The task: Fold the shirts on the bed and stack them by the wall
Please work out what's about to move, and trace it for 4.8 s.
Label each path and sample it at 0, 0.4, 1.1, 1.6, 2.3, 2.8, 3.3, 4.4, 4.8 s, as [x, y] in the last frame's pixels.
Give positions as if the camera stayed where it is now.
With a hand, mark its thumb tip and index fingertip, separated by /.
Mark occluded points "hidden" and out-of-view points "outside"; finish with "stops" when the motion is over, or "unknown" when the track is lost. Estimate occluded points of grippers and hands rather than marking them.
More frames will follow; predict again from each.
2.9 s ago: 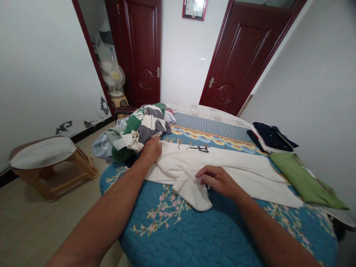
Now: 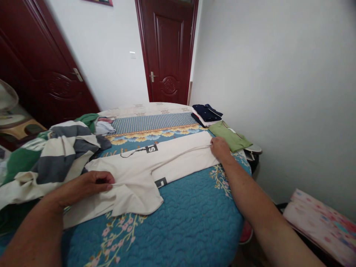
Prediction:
white T-shirt with black print: [157, 166] [156, 165] [161, 168] [165, 168] [170, 162] [162, 167] stops
left hand: [113, 186]/[111, 190] [113, 186]/[111, 191] [137, 172]/[133, 162] [135, 170]/[127, 160] [131, 163]/[121, 155] stops
right hand: [214, 144]/[212, 143] [218, 143]/[216, 144] [210, 146]/[208, 144] [196, 149]/[193, 144] [135, 165]/[135, 154] [176, 148]/[178, 139] [191, 138]/[190, 139] [176, 137]/[177, 140] [176, 136]/[176, 137]

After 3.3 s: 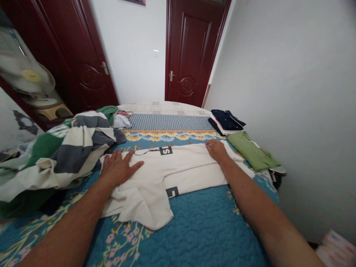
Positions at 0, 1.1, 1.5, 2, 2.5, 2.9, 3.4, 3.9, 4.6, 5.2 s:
right hand: [207, 145]/[206, 146] [191, 142]/[191, 144] [191, 140]/[191, 141] [184, 152]/[186, 144] [226, 143]/[225, 142] [223, 140]/[224, 142] [227, 139]/[226, 139] [214, 144]/[215, 141] [211, 142]/[216, 138] [187, 155]/[190, 146]

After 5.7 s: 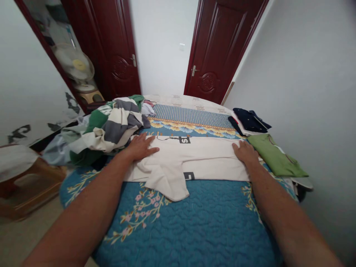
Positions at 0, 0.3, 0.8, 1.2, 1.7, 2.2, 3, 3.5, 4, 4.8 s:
white T-shirt with black print: [188, 158] [190, 158] [197, 164] [196, 163] [196, 162] [196, 160] [196, 161] [199, 162] stops
left hand: [158, 149]/[154, 137] [144, 154]/[149, 144] [139, 162]/[148, 159] [139, 166]/[150, 159] [145, 168]/[152, 158] [158, 167]/[161, 156] [153, 165]/[147, 170] [151, 148]/[149, 156] [153, 142]/[148, 149] [149, 148]/[148, 135]
right hand: [235, 144]/[240, 141] [241, 144]/[242, 142] [186, 199]/[182, 187] [187, 195]/[182, 193] [197, 162]/[196, 166] [192, 168]/[192, 171] [190, 175]/[187, 177] [180, 150]/[178, 144] [183, 152]/[179, 150] [176, 152]/[176, 143]

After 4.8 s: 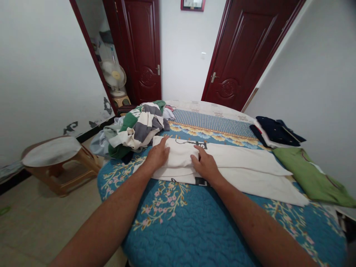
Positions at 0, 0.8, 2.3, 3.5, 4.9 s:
white T-shirt with black print: [216, 165] [217, 165] [200, 161] stops
left hand: [168, 148]/[168, 137] [162, 151]/[161, 141] [178, 156]/[172, 144] [181, 147]/[175, 138] [180, 146]/[175, 138]
right hand: [193, 155]/[194, 147] [196, 158]/[196, 154] [245, 162]/[251, 156] [237, 151]/[244, 147] [281, 166]/[278, 171]

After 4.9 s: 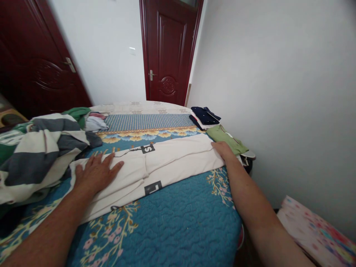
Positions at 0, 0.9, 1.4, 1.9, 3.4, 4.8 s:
white T-shirt with black print: [151, 167] [151, 167] [142, 171] [140, 173] [134, 172] [134, 172]
right hand: [213, 144]/[213, 148] [204, 139]/[203, 139] [169, 156]/[172, 155] [164, 157]/[166, 157] [171, 145]/[175, 139] [181, 151]/[179, 145]

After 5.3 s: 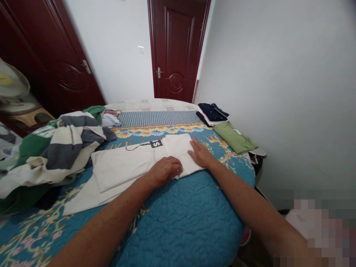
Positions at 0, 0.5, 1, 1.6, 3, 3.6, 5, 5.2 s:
white T-shirt with black print: [144, 162] [144, 163] [144, 164] [144, 164] [143, 163] [150, 163] [171, 159] [173, 158]
left hand: [181, 172]/[182, 173] [175, 172]/[177, 172] [181, 170]/[183, 164] [180, 173]/[179, 164] [173, 170]/[176, 158] [136, 153]/[137, 147] [122, 152]/[123, 150] [125, 153]/[127, 152]
right hand: [190, 151]/[190, 142] [192, 160]/[192, 148] [192, 161]/[193, 149] [193, 163]/[196, 151] [183, 148]/[186, 140] [193, 146]/[193, 149] unknown

